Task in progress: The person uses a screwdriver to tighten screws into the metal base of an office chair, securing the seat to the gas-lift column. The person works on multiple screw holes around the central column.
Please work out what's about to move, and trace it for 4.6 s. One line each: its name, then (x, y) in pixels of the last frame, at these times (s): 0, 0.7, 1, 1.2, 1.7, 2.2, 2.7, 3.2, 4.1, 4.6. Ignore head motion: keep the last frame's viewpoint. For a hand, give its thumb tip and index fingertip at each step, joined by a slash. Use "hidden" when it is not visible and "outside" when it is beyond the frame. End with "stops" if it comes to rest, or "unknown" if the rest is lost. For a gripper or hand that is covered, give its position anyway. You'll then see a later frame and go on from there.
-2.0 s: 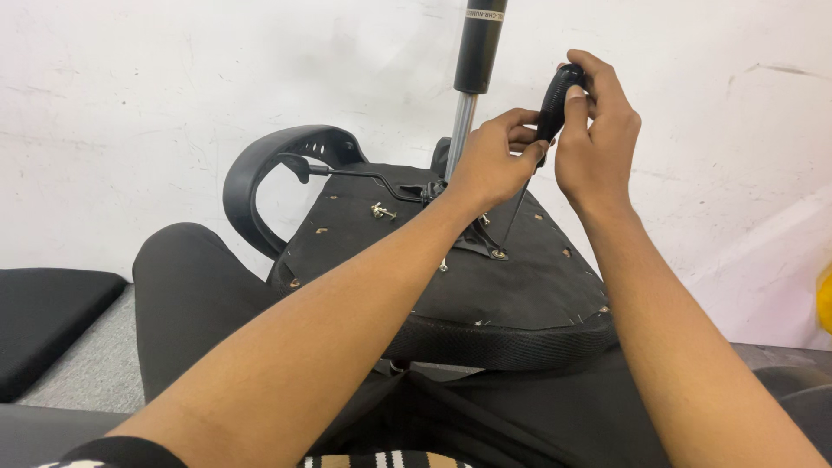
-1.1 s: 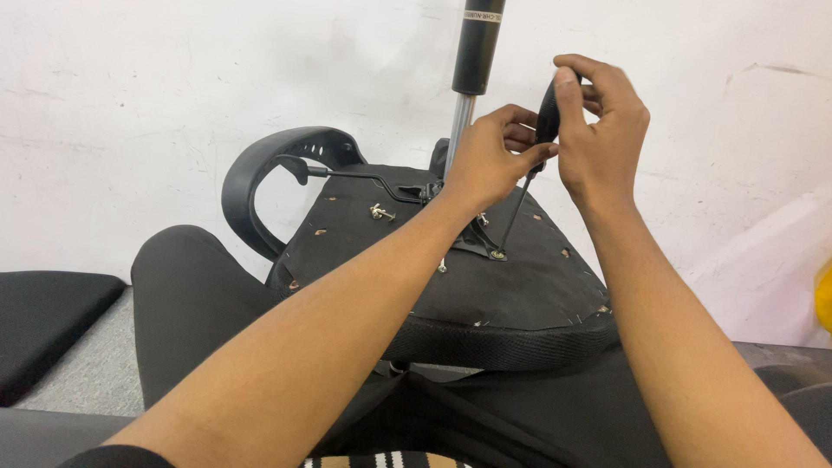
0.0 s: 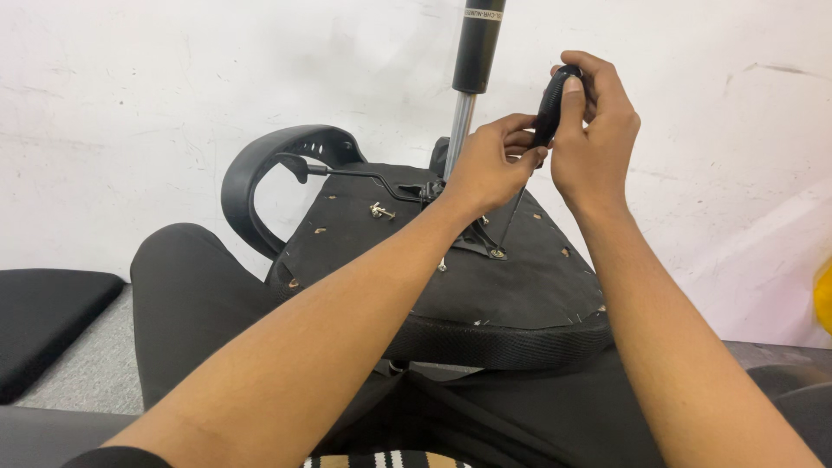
left hand: (554, 149)/(545, 119) (559, 151)/(535, 124) (556, 141)/(535, 113) (555, 130)/(543, 96) (551, 133)/(535, 104) (549, 147)/(526, 125) (545, 156)/(523, 136) (549, 146)/(535, 115) (544, 158)/(529, 134) (540, 161)/(516, 141)
right hand: (574, 80)/(563, 56) (553, 83)/(563, 58) (559, 73)/(556, 54) (555, 77)/(554, 49) (565, 82)/(547, 61) (550, 74)/(546, 53) (544, 84)/(548, 65) (550, 79)/(542, 50) (562, 85)/(544, 65) (538, 92)/(544, 67)

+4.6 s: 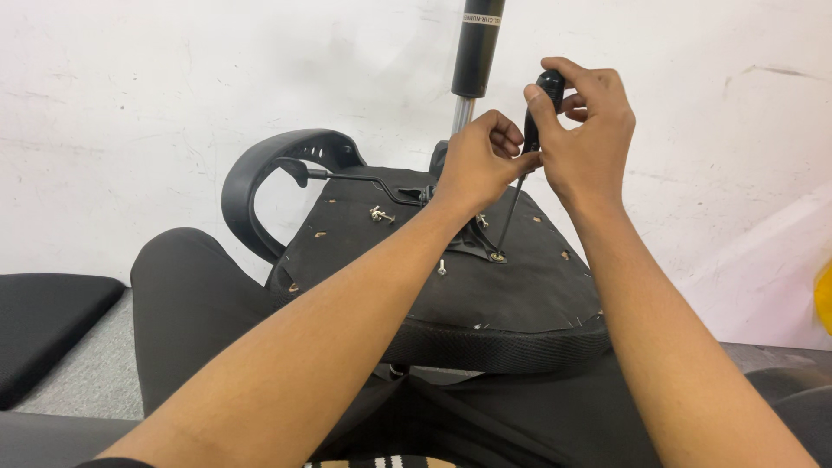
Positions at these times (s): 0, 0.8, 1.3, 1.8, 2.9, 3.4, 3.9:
left hand: (540, 163)/(516, 143) (541, 172)/(518, 151) (545, 166)/(520, 147) (551, 147)/(535, 121) (547, 154)/(527, 127) (551, 134)/(534, 111) (544, 144)/(533, 114)

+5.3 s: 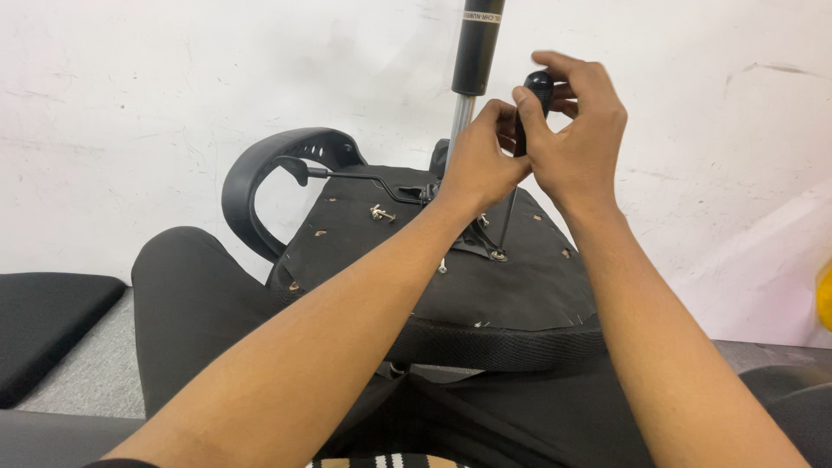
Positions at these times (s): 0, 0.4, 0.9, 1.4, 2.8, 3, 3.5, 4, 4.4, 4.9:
black-handled screwdriver: (519, 162) (522, 161) (528, 160) (527, 164) (524, 163) (523, 165) (531, 165) (450, 198) (423, 207) (419, 211)
left hand: (540, 149)/(522, 122) (541, 145)/(522, 112) (544, 152)/(533, 122) (538, 168)/(519, 151) (543, 151)/(537, 129) (534, 161)/(514, 142) (546, 171)/(523, 139) (461, 198)/(459, 179) (433, 209)/(427, 199) (430, 213)/(425, 205)
right hand: (525, 87)/(532, 57) (537, 84)/(538, 56) (555, 92)/(543, 62) (540, 85)/(539, 64) (552, 83)/(535, 73) (530, 92)/(536, 74) (540, 97)/(550, 68) (558, 193)/(527, 182) (498, 246)/(488, 240) (498, 253)/(490, 244)

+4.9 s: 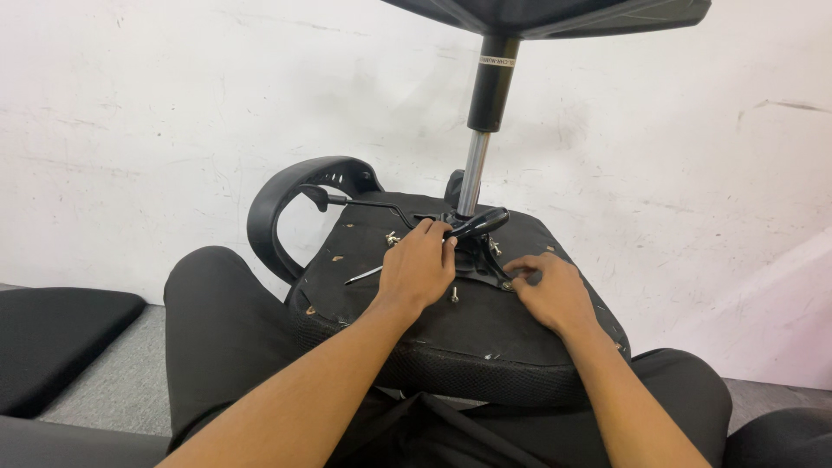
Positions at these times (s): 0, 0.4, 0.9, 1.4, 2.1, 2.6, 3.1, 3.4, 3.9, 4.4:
black-handled screwdriver: (439, 238) (441, 240) (444, 242) (449, 246) (588, 266) (613, 274) (602, 249) (590, 250) (615, 259) (615, 260)
left hand: (450, 240)/(446, 232) (452, 244)/(448, 237) (454, 244)/(449, 240) (460, 249)/(456, 241) (502, 267)/(509, 244) (501, 295)/(505, 282) (501, 293)/(505, 283) (495, 282)/(494, 280) (495, 293)/(496, 284) (496, 293)/(499, 285)
right hand: (516, 280)/(509, 271) (513, 283)/(503, 274) (504, 282)/(511, 280) (514, 267)/(510, 275) (615, 245)/(598, 254) (640, 258)/(641, 259) (563, 248)/(573, 245) (554, 249)/(563, 249) (580, 260)/(562, 267) (586, 268)/(567, 268)

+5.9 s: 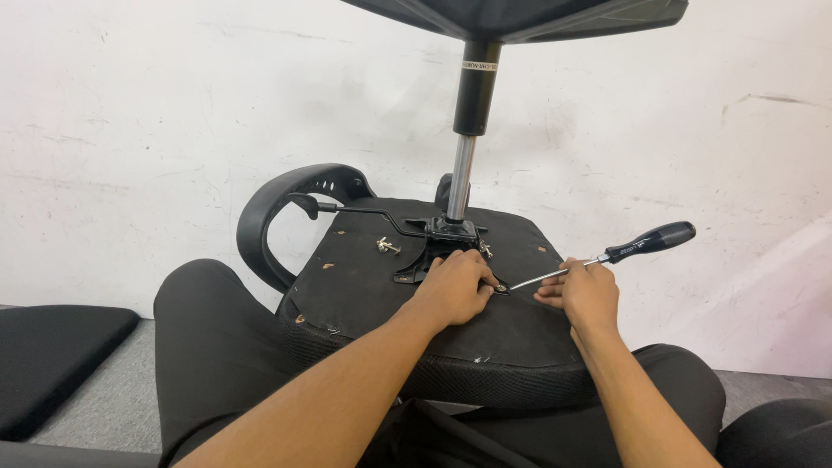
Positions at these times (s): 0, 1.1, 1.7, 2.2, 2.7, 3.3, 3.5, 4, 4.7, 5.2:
black-handled screwdriver: (605, 256) (607, 262) (597, 255) (586, 255) (584, 255) (583, 255) (582, 254) (583, 255) (539, 262) (588, 216)
metal screw with washer: (501, 289) (502, 277) (471, 245) hidden hidden hidden hidden (409, 240) stops
silver screw: hidden hidden hidden (447, 298) (447, 298) (447, 298) (447, 298) (439, 294) (463, 289) (482, 285)
left hand: (489, 291)/(492, 289) (503, 288)/(498, 280) (473, 255)/(471, 246) (398, 244)/(405, 240) (397, 257)/(404, 248) (408, 257)/(411, 249) (421, 271)/(411, 242) (445, 297)/(442, 290) (427, 265)/(423, 263) (488, 293)/(490, 286)
right hand: (572, 262)/(558, 266) (577, 260)/(559, 265) (568, 256)/(552, 262) (556, 257)/(543, 265) (555, 258)/(543, 267) (556, 258)/(541, 267) (555, 256)/(541, 265) (551, 257)/(539, 267) (500, 258)/(485, 269) (552, 230)/(538, 249)

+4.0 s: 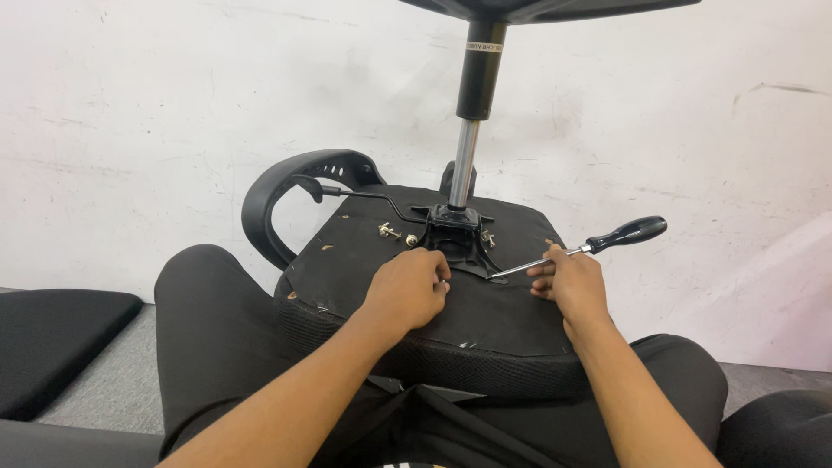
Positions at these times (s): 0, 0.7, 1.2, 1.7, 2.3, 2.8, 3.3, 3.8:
black-handled screwdriver: (586, 247) (542, 253) (593, 206) (594, 203) (586, 207) (581, 210) (539, 206) (497, 166)
black office chair: (452, 225) (448, 222) (447, 220) (447, 220) (447, 220) (447, 220) (447, 220) (451, 182)
silver screw: (441, 283) (464, 279) (484, 275) (513, 298) (507, 299) (486, 251) (468, 210) (453, 174)
left hand: (446, 286)/(443, 279) (428, 253)/(425, 252) (489, 283)/(492, 276) (523, 298)/(521, 295) (518, 304)/(518, 293) (343, 282)/(361, 290) (418, 237)/(427, 236) (465, 169)/(470, 167)
right hand: (554, 248)/(542, 258) (502, 248)/(487, 259) (556, 220)/(541, 240) (565, 225)/(554, 250) (558, 232)/(546, 254) (553, 235)/(553, 266) (519, 226)/(516, 253) (475, 174)/(464, 194)

